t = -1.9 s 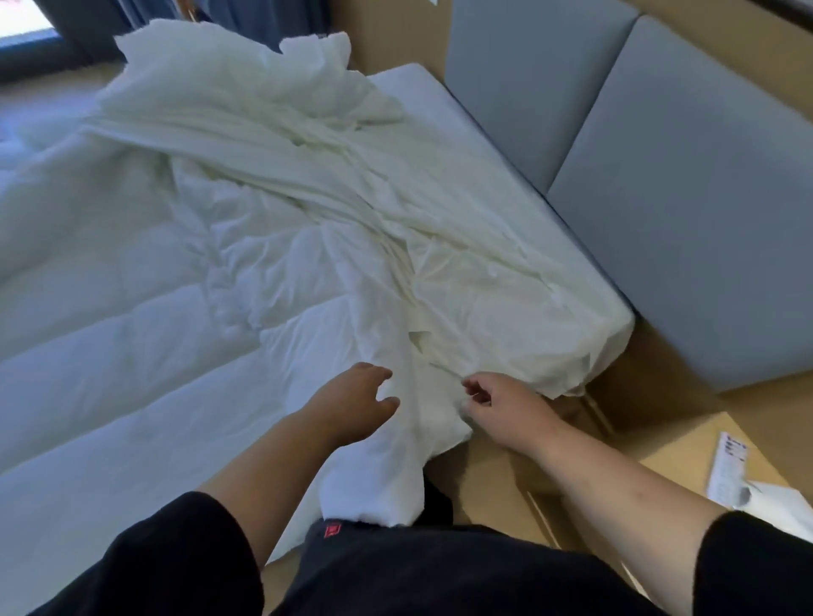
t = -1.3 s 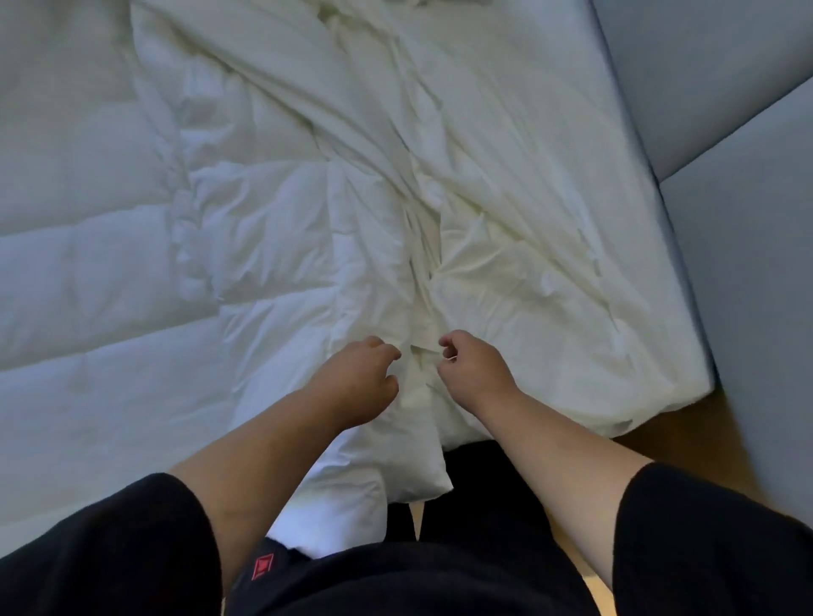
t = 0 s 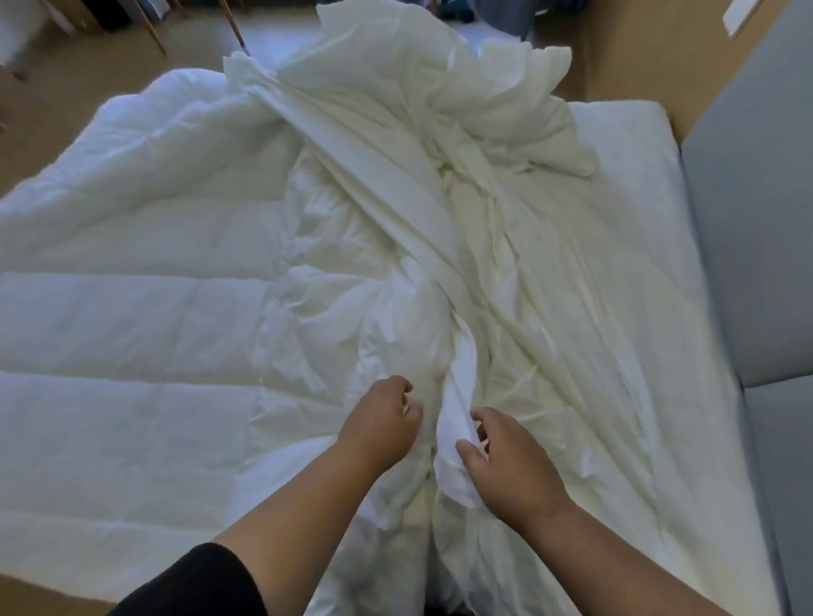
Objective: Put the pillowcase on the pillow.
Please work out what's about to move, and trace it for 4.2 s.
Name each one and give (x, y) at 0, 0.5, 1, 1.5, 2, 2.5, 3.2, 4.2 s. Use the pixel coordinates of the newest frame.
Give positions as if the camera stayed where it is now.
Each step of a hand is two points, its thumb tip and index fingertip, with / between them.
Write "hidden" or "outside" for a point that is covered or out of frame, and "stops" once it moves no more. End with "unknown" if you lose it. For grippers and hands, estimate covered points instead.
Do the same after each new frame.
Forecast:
white duvet cover: (464, 241) (416, 219) (408, 209) (441, 212) (389, 184) (32, 179) outside hidden
white quilted duvet: (191, 330) (251, 306) (228, 272) outside stops
left hand: (416, 396)/(411, 389) (399, 372)/(393, 352) (331, 326)/(326, 332) (453, 319)/(426, 318) (430, 320)/(410, 353) (380, 493)/(358, 539) (342, 463)/(390, 408) outside
right hand: (461, 438)/(463, 416) (454, 303)/(453, 301) (504, 277)/(496, 293) (544, 304)/(527, 318) (505, 297)/(532, 290) (395, 370)/(415, 392) (456, 526)/(407, 511) outside

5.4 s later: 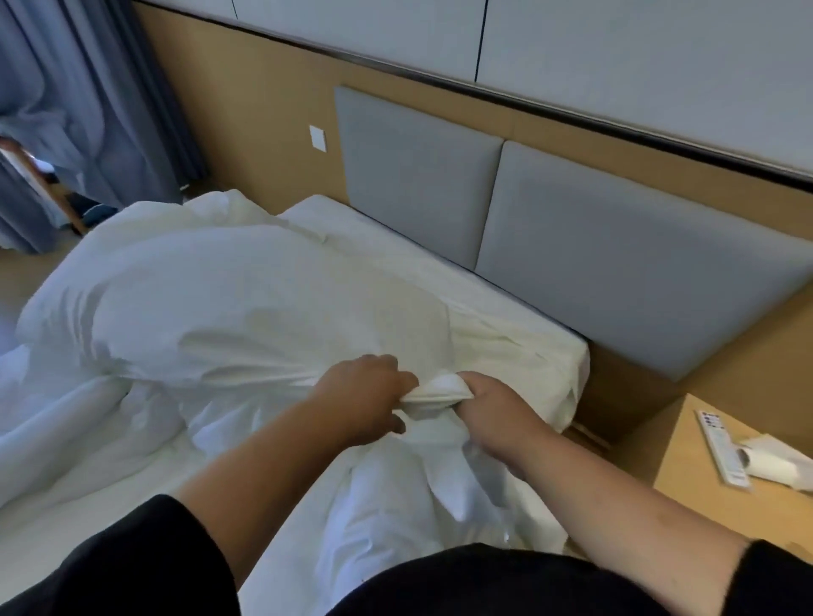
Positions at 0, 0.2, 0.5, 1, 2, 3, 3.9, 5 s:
white duvet cover: (260, 305) (250, 299) (223, 307) (206, 310) (221, 312) (230, 317) (234, 315) (237, 312)
left hand: (402, 428)/(408, 389) (380, 368)/(396, 350) (409, 421)/(403, 370) (423, 445)/(403, 402) (436, 433)/(420, 413) (447, 425)/(434, 408) (420, 396)/(432, 388) (434, 410)/(450, 354)
right hand: (451, 401)/(430, 400) (420, 409)/(419, 391) (459, 404)/(450, 417) (435, 427)/(437, 422) (446, 447)/(461, 426) (446, 444)/(459, 425) (423, 438)/(416, 429) (435, 421)/(429, 418)

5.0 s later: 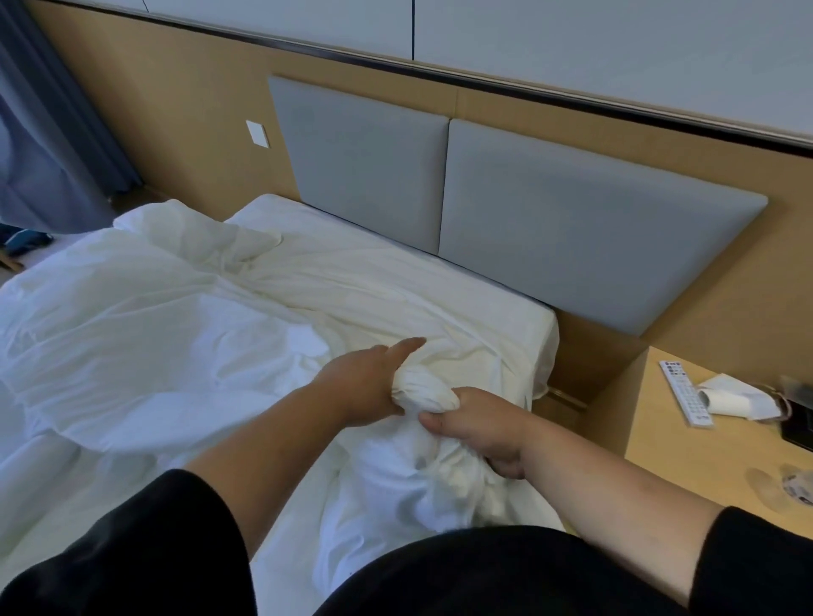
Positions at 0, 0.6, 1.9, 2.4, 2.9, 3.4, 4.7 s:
left hand: (411, 406)/(420, 346) (405, 444)/(421, 368) (410, 416)/(423, 362) (392, 451)/(409, 384) (414, 444)/(407, 406) (404, 431)/(421, 408) (412, 370)/(417, 355)
right hand: (412, 419)/(407, 415) (410, 446)/(404, 424) (411, 424)/(403, 419) (448, 420)/(443, 425) (456, 407)/(453, 393) (428, 454)/(424, 409) (458, 431)/(433, 400)

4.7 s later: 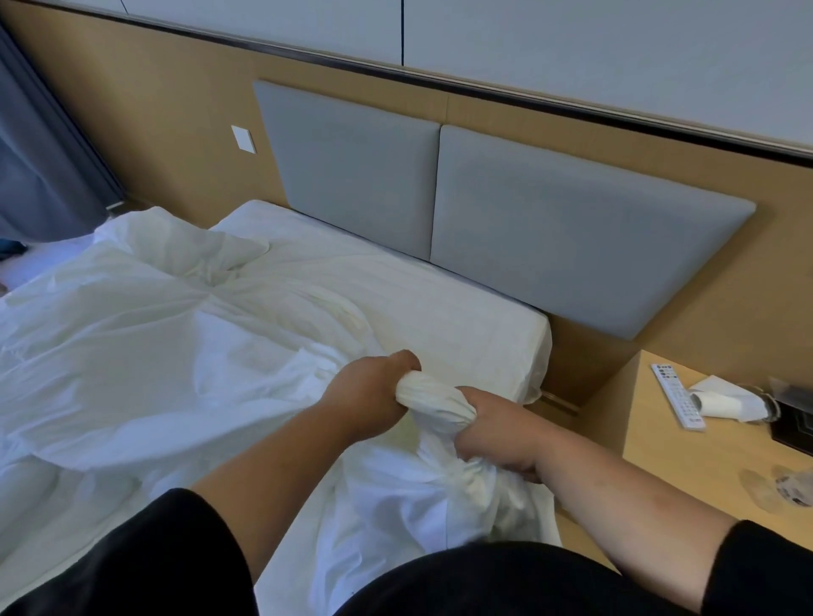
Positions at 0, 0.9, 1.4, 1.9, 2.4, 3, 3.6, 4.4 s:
white duvet cover: (184, 349) (189, 349) (189, 354) (186, 363) (218, 365) (312, 349) (351, 364) (352, 364)
left hand: (410, 385)/(416, 369) (414, 394)/(420, 375) (404, 391)/(405, 372) (407, 412)/(406, 383) (420, 386)/(424, 395) (457, 443)/(458, 445) (468, 464)/(470, 462) (482, 456)/(456, 446)
right hand: (461, 448)/(433, 416) (461, 448)/(440, 417) (460, 440)/(434, 400) (452, 420)/(459, 431) (432, 470)/(406, 402) (448, 432)/(447, 442) (501, 483)/(445, 493) (481, 440)/(485, 434)

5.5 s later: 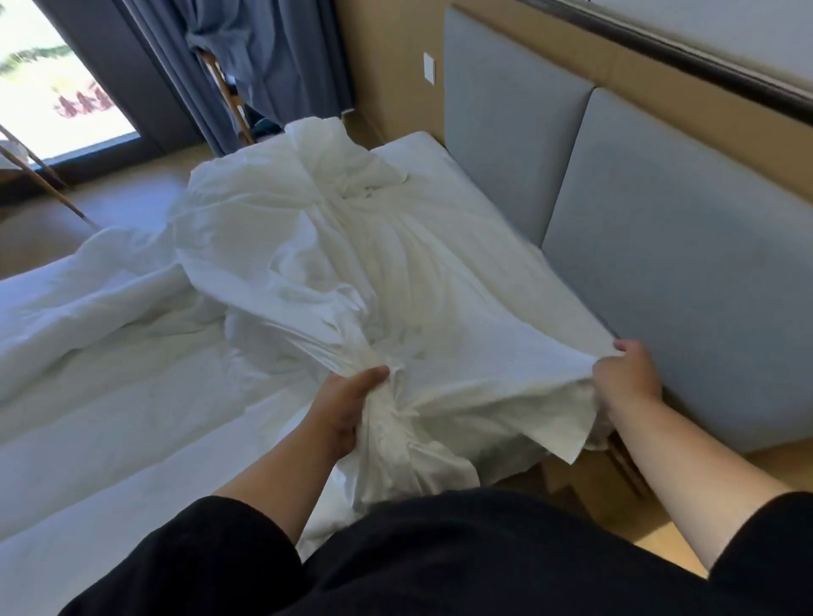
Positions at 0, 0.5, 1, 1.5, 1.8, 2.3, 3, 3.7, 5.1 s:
white duvet cover: (337, 267) (276, 245) (247, 259) (304, 291) (337, 310) (307, 279) (262, 250) (284, 257) (291, 244)
white quilted duvet: (127, 394) (127, 394) (127, 394) (180, 406) (187, 436) (104, 428) (84, 442) (162, 399) (199, 333)
left hand: (390, 375)/(390, 370) (375, 332)/(408, 368) (342, 351)/(377, 380) (340, 491)/(338, 476) (326, 532)/(341, 490) (197, 388)/(203, 408) (337, 374)/(353, 354) (401, 355)/(402, 337) (340, 289)/(347, 295)
right hand: (601, 369)/(609, 345) (347, 405)/(398, 363) (349, 393)/(376, 368) (428, 391)/(436, 372) (439, 391)/(446, 370) (442, 374)/(446, 347) (386, 336)/(372, 328) (397, 347)/(388, 302) (367, 285)/(373, 295)

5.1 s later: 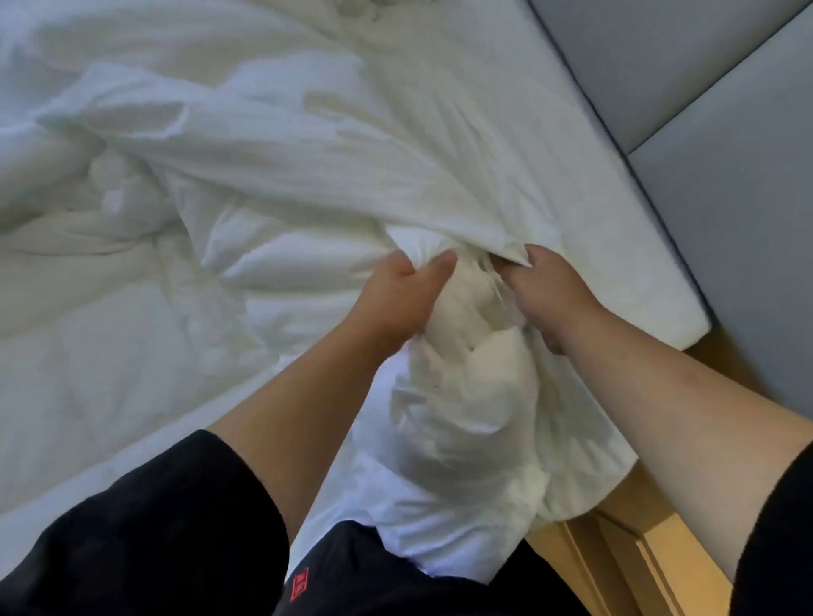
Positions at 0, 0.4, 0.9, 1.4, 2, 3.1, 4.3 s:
white duvet cover: (330, 140) (393, 146) (408, 194) (486, 232) (499, 277) (455, 322) (556, 225)
white quilted duvet: (152, 318) (223, 294) (227, 360) (312, 402) (295, 518) (252, 521) (293, 410)
left hand: (446, 256)/(453, 265) (479, 288)/(481, 286) (481, 395)/(450, 384) (550, 397)/(522, 375) (547, 476)/(525, 453) (458, 510)/(435, 500) (622, 380)/(593, 350)
right hand: (487, 247)/(485, 260) (515, 308)/(524, 302) (581, 375)/(588, 375) (637, 415)/(643, 416) (597, 520)/(585, 511) (536, 490)/(523, 460) outside/(774, 409)

